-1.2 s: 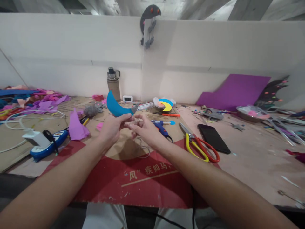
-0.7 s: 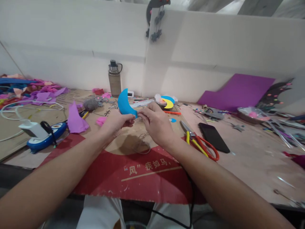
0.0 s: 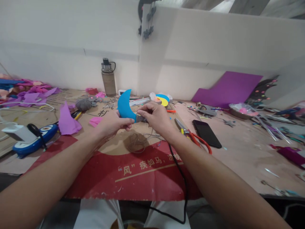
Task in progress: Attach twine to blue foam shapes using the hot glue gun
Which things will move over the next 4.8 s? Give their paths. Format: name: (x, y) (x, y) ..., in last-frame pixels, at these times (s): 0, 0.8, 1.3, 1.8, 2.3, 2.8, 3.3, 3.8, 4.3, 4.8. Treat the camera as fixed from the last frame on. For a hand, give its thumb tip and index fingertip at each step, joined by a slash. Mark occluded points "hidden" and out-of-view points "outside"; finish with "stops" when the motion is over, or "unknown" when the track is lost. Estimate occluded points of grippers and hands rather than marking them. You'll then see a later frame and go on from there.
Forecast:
blue foam crescent with grey tip: (125, 107) (126, 123) (125, 128) (127, 125) (128, 122) (128, 122) (126, 120) (129, 123) (129, 131) (128, 126)
left hand: (136, 121)/(132, 122) (129, 109)/(131, 106) (136, 120)/(132, 120) (137, 124)/(135, 124) (136, 125)/(133, 125) (138, 125)/(133, 125) (135, 120)/(133, 120) (132, 125)/(132, 126) (127, 130)/(132, 132) (128, 127)/(130, 127)
right hand: (138, 111)/(139, 114) (142, 112)/(142, 115) (140, 117)/(140, 119) (142, 115)/(140, 117) (141, 114)/(142, 117) (141, 114)/(142, 118) (137, 118)/(140, 119) (137, 118)/(136, 119) (135, 122)/(136, 124) (136, 122)/(135, 124)

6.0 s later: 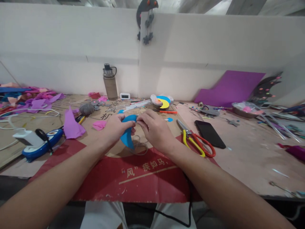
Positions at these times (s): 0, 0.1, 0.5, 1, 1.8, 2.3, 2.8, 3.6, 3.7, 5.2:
blue foam crescent with grey tip: (127, 127) (128, 127) (130, 125) (130, 125) (129, 124) (129, 122) (127, 124) (127, 119) (126, 119) (132, 124)
left hand: (136, 124)/(134, 124) (137, 125)/(134, 124) (139, 127)/(136, 126) (141, 127)/(137, 126) (141, 126)/(138, 125) (140, 121)/(138, 121) (135, 117)/(133, 121) (134, 117)/(130, 121) (134, 117)/(130, 121) (142, 123)/(140, 125)
right hand: (140, 121)/(137, 124) (141, 119)/(139, 122) (144, 114)/(144, 118) (146, 114)/(146, 117) (146, 114)/(147, 117) (139, 119)/(143, 122) (138, 122)/(135, 123) (139, 124)/(137, 126) (139, 125)/(137, 127) (146, 114)/(147, 117)

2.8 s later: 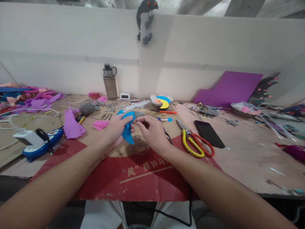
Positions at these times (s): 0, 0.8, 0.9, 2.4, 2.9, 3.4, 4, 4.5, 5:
blue foam crescent with grey tip: (127, 123) (127, 119) (127, 119) (132, 124) (132, 124) (137, 141) (130, 120) (132, 122) (130, 123)
length of twine: (140, 144) (139, 144) (139, 144) (141, 145) (141, 145) (146, 143) (141, 142) stops
left hand: (135, 117)/(133, 121) (134, 117)/(131, 121) (134, 117)/(130, 121) (143, 123)/(140, 125) (142, 127)/(139, 125) (144, 147)/(142, 142) (142, 120)/(135, 119) (144, 124)/(137, 121) (142, 126)/(136, 124)
right hand: (138, 122)/(136, 123) (140, 124)/(138, 126) (139, 125)/(138, 127) (146, 114)/(147, 117) (142, 119)/(145, 123) (141, 125)/(143, 126) (142, 116)/(142, 119) (147, 110)/(144, 121) (150, 110)/(145, 125)

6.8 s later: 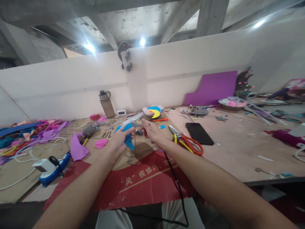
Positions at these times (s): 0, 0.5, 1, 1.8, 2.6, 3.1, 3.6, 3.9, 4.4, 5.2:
blue foam crescent with grey tip: (128, 130) (127, 131) (126, 132) (128, 133) (124, 130) (99, 126) (93, 126) (116, 129) (128, 134) (128, 131)
length of twine: (135, 149) (134, 149) (133, 153) (133, 154) (134, 149) (134, 152) (154, 156) (158, 160) (156, 161) (154, 162)
left hand: (135, 128)/(132, 128) (134, 129)/(132, 128) (135, 129)/(132, 129) (135, 129)/(133, 129) (128, 124)/(127, 125) (102, 121)/(101, 120) (98, 120)/(97, 120) (121, 124)/(120, 124) (137, 131)/(135, 130) (132, 133)/(132, 129)
right hand: (141, 119)/(143, 129) (141, 120)/(141, 130) (142, 120)/(141, 131) (141, 122)/(141, 129) (135, 128)/(133, 135) (134, 133)/(134, 139) (140, 130)/(142, 138) (137, 132)/(137, 135) (139, 129)/(141, 131) (137, 132)/(138, 131)

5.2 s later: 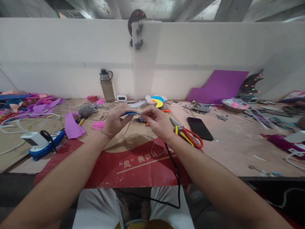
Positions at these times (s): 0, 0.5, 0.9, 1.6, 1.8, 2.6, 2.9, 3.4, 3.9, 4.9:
blue foam crescent with grey tip: (131, 114) (129, 117) (129, 117) (134, 105) (132, 106) (119, 99) (115, 99) (115, 103) (112, 103) (116, 104)
length of twine: (154, 148) (155, 147) (156, 147) (155, 148) (155, 148) (148, 141) stops
blue hot glue gun: (142, 120) (142, 120) hidden hidden hidden hidden (147, 121) (155, 105) (143, 108) (143, 109)
left hand: (135, 117)/(135, 112) (131, 117)/(128, 115) (133, 117)/(132, 119) (139, 114)/(139, 117) (137, 114)/(137, 115) (127, 106)/(125, 108) (125, 105)/(123, 106) (124, 107)/(121, 108) (122, 108)/(119, 109) (126, 109)/(124, 109)
right hand: (142, 116)/(142, 115) (141, 120)/(141, 119) (144, 117)/(137, 107) (139, 116)/(141, 119) (140, 116)/(143, 113) (140, 118)/(141, 124) (149, 124)/(151, 124) (152, 114)/(152, 110) (143, 119)/(142, 110) (144, 118)/(143, 108)

